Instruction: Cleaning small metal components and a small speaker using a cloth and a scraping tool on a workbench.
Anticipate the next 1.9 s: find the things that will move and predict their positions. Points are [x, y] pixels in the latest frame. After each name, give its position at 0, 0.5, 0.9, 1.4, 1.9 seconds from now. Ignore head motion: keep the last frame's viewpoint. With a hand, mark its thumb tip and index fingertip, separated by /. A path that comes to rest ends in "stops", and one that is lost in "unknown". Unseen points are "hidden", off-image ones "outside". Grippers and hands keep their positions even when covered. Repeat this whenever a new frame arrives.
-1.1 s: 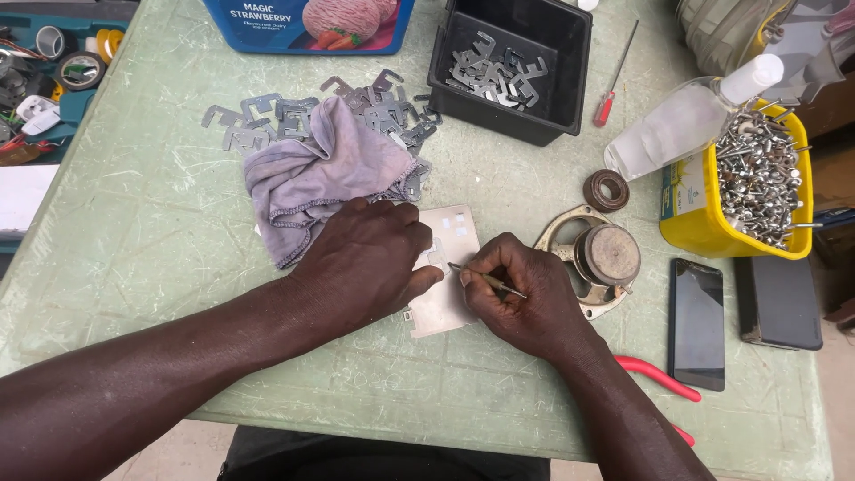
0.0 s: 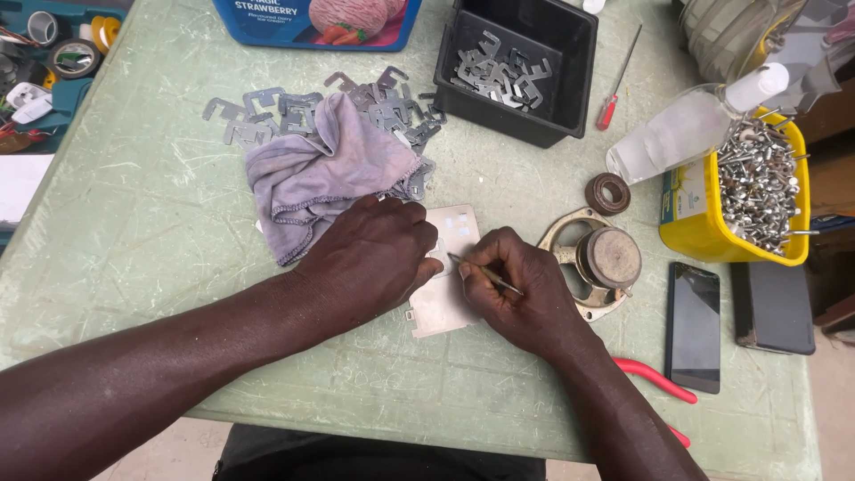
thin metal scraping tool: [486, 274] [486, 270] [481, 267] [482, 266] [505, 252]
left hand: [430, 257]/[415, 253] [433, 259]/[415, 255] [431, 255]/[412, 253] [430, 255]/[415, 253] [442, 248]/[435, 245]
right hand: [469, 276]/[478, 274] [470, 265]/[477, 269] [465, 263]/[471, 265] [466, 262]/[472, 262] [485, 253]/[490, 240]

